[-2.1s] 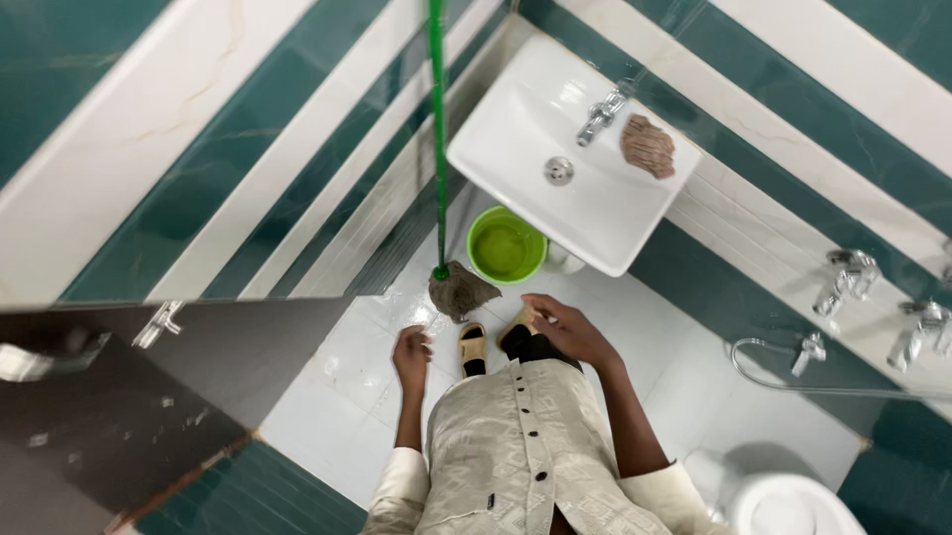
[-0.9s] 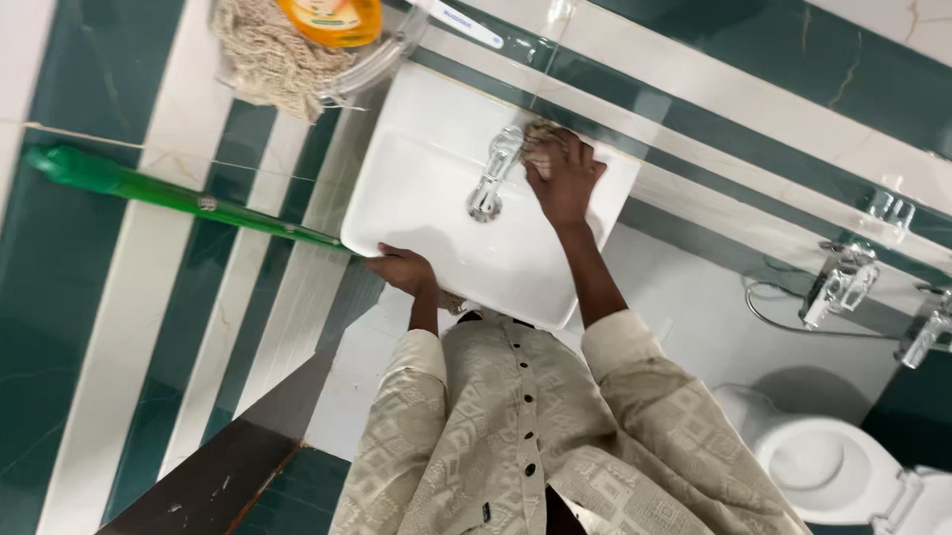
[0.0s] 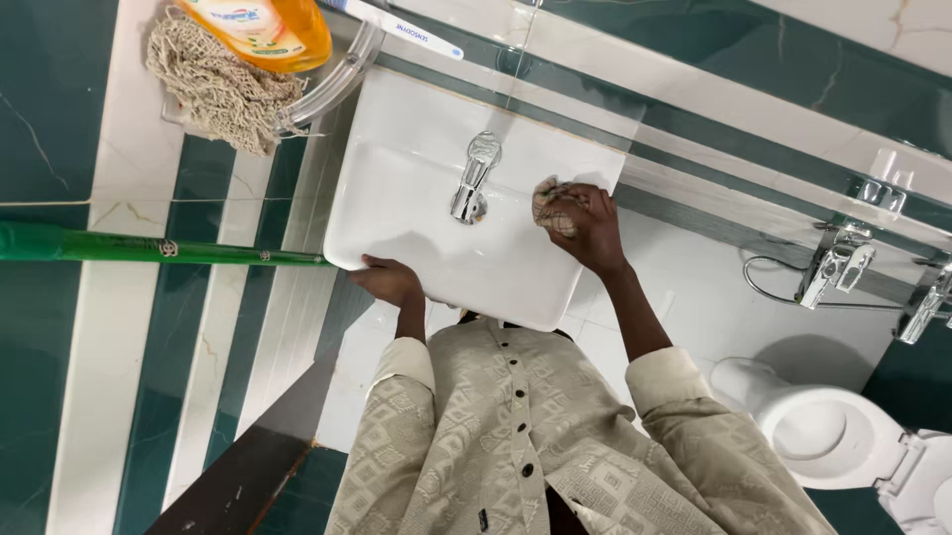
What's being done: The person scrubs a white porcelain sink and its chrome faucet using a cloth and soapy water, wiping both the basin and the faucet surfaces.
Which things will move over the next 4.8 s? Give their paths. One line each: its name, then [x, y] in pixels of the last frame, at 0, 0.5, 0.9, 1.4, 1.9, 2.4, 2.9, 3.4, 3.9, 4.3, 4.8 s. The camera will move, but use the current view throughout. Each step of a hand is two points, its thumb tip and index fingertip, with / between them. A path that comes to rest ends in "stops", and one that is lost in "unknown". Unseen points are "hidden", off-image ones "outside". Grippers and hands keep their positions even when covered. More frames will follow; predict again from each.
brown checked cloth: [555, 207] [538, 230] [470, 242] [469, 243] [366, 247] [310, 211] [323, 199] [300, 256] [304, 259] [385, 266] [366, 267]
left hand: [364, 256]/[362, 267] [366, 261]/[362, 272] [365, 260]/[360, 271] [361, 257]/[355, 266] [347, 257]/[332, 264] [336, 253]/[333, 257] [334, 248]/[336, 256] [339, 255]/[333, 254] [337, 252]/[340, 250] [329, 253]/[328, 257] [329, 249]/[325, 259]
right hand: [546, 225]/[549, 203] [551, 253]/[541, 230] [480, 265]/[477, 223] [484, 253]/[484, 223] [403, 254]/[380, 234] [354, 210]/[331, 178] [355, 194]/[343, 167] [352, 251]/[325, 245] [351, 249]/[324, 240] [418, 256]/[411, 246] [403, 265]/[386, 246]

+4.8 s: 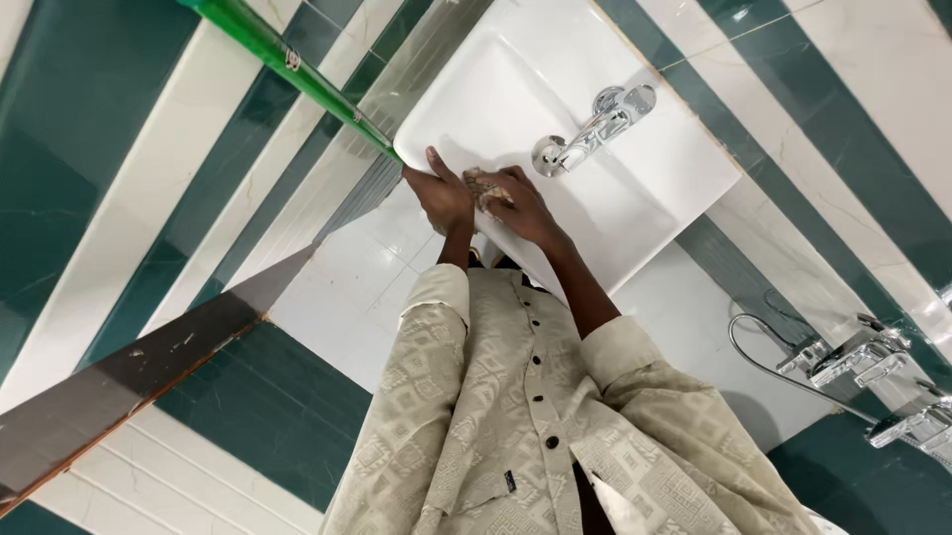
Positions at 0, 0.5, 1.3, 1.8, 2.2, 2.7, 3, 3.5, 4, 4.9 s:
brown checked cloth: [485, 186] [547, 149] [534, 176] [565, 266] [544, 239] [604, 261] [565, 252] [577, 245] [568, 226] [474, 183]
right hand: [487, 204]/[479, 177] [537, 156]/[559, 126] [525, 195]/[543, 168] [571, 297]/[566, 269] [541, 259]/[544, 239] [620, 282]/[611, 267] [564, 280]/[561, 259] [569, 268]/[572, 245] [565, 250]/[566, 234] [480, 212]/[467, 185]

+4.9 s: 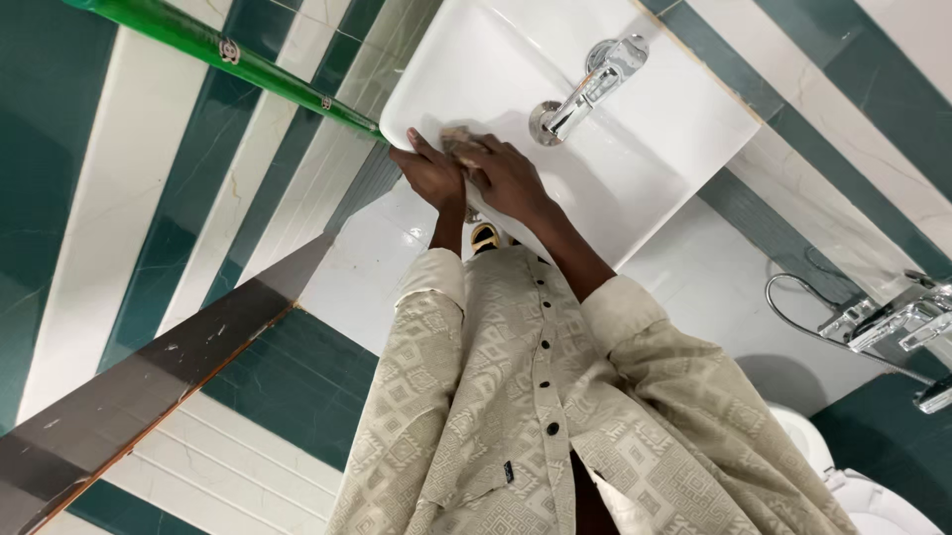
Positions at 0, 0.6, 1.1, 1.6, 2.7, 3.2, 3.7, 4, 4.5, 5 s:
brown checked cloth: [464, 146] [514, 195] [559, 179] [474, 138] outside [498, 11] [479, 50] [460, 78] [446, 55] [408, 105]
left hand: [412, 131]/[404, 138] [412, 132]/[406, 139] [413, 133]/[408, 140] [410, 132]/[404, 135] [416, 129]/[383, 131] [418, 132]/[407, 135] [419, 134]/[388, 135] [417, 137]/[407, 138] [415, 137]/[408, 144] [422, 145]/[400, 142]
right hand: [474, 176]/[457, 148] [518, 212]/[522, 197] [561, 204]/[555, 174] [477, 157]/[463, 122] outside outside [474, 78]/[482, 44] [453, 93]/[461, 60] [439, 69]/[439, 42] [397, 118]/[395, 94]

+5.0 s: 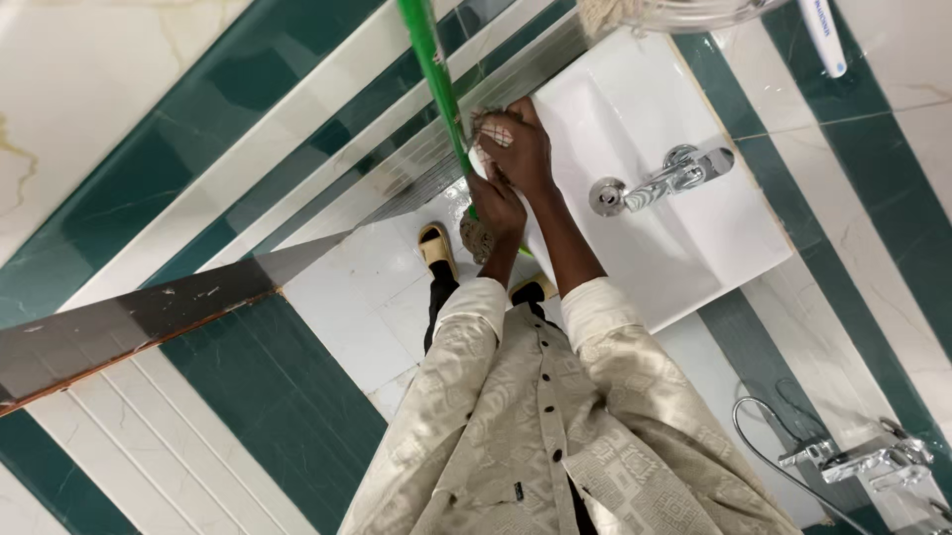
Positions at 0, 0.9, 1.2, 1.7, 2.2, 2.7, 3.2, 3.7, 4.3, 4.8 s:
brown checked cloth: [494, 134] [527, 197] [515, 151] [564, 267] [555, 254] [606, 322] [712, 271] [643, 314] [683, 242] [714, 170]
green-handled mop: [451, 122] [439, 112] [410, 138] [398, 162] [418, 168] [432, 180] [425, 184] [437, 174] [431, 177] [415, 183]
left hand: [492, 172]/[472, 163] [485, 105]/[482, 102] [450, 140]/[447, 145] [424, 161]/[423, 164] [429, 165]/[428, 166] [431, 169]/[430, 173] [423, 169]/[422, 178] [430, 163]/[430, 169] [427, 167]/[428, 169] [418, 174]/[422, 176]
right hand: [480, 141]/[486, 120] [525, 226]/[519, 202] [506, 181]/[499, 152] [543, 277]/[554, 278] [524, 264]/[548, 235] [582, 328]/[614, 316] [708, 266]/[738, 275] [640, 315]/[659, 321] [678, 238]/[715, 248] [703, 166]/[735, 176]

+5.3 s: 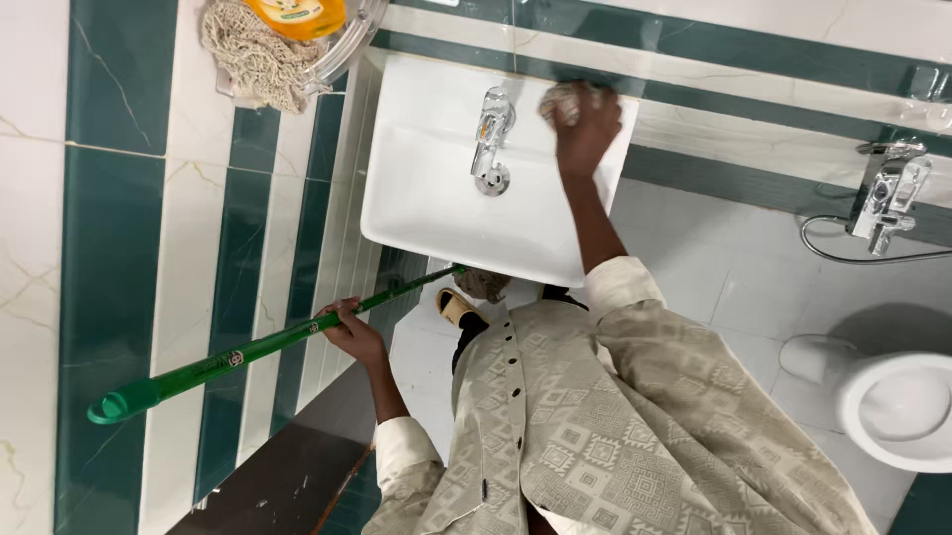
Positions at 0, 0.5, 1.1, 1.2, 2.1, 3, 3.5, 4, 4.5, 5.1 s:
brown checked cloth: [562, 104] [582, 176] [605, 207] [610, 184] [598, 173] [584, 226] [582, 221] [563, 237] [507, 227] [441, 209]
green-handled mop: [289, 336] [291, 326] [291, 325] [289, 326] [300, 309] [284, 245] [284, 212] [289, 213] [294, 214] [305, 216]
left hand: [338, 306]/[341, 305] [342, 302]/[345, 303] [344, 301]/[346, 301] [344, 301]/[347, 302] [355, 291]/[360, 295] [342, 245]/[342, 242] [339, 224]/[336, 217] [339, 229]/[333, 219] [344, 229]/[333, 219] [347, 229]/[341, 219]
right hand: [552, 110]/[575, 81] [566, 190]/[579, 161] [612, 201]/[634, 192] [618, 181]/[634, 176] [593, 171]/[625, 155] [577, 227]/[607, 211] [576, 220]/[607, 204] [557, 247]/[572, 226] [510, 242]/[523, 217] [447, 224]/[452, 193]

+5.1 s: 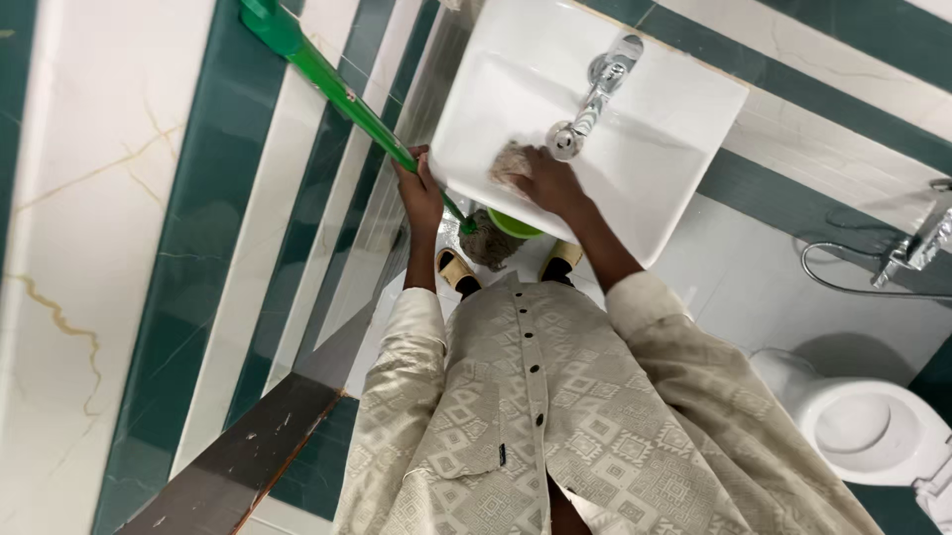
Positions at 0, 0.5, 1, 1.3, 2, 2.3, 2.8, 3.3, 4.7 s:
brown checked cloth: [512, 165] [517, 100] [462, 145] [489, 82] [480, 39] [543, 7] [505, 31] [466, 54] [543, 179]
green-handled mop: [381, 134] [385, 133] [388, 131] [389, 131] [386, 128] [381, 136] [382, 134] [374, 129] [361, 122]
left hand: [421, 160]/[415, 147] [427, 155]/[421, 141] [427, 155]/[422, 143] [425, 154]/[421, 140] [428, 152]/[426, 140] [425, 156]/[425, 148] [430, 155]/[428, 148] [419, 156]/[418, 148] [519, 221]/[498, 191]
right hand: [515, 183]/[526, 152] [517, 106]/[539, 91] [469, 156]/[477, 126] [490, 92]/[503, 65] [477, 52]/[482, 23] [542, 14]/outside outside [469, 78]/[463, 44] [523, 191]/[530, 183]

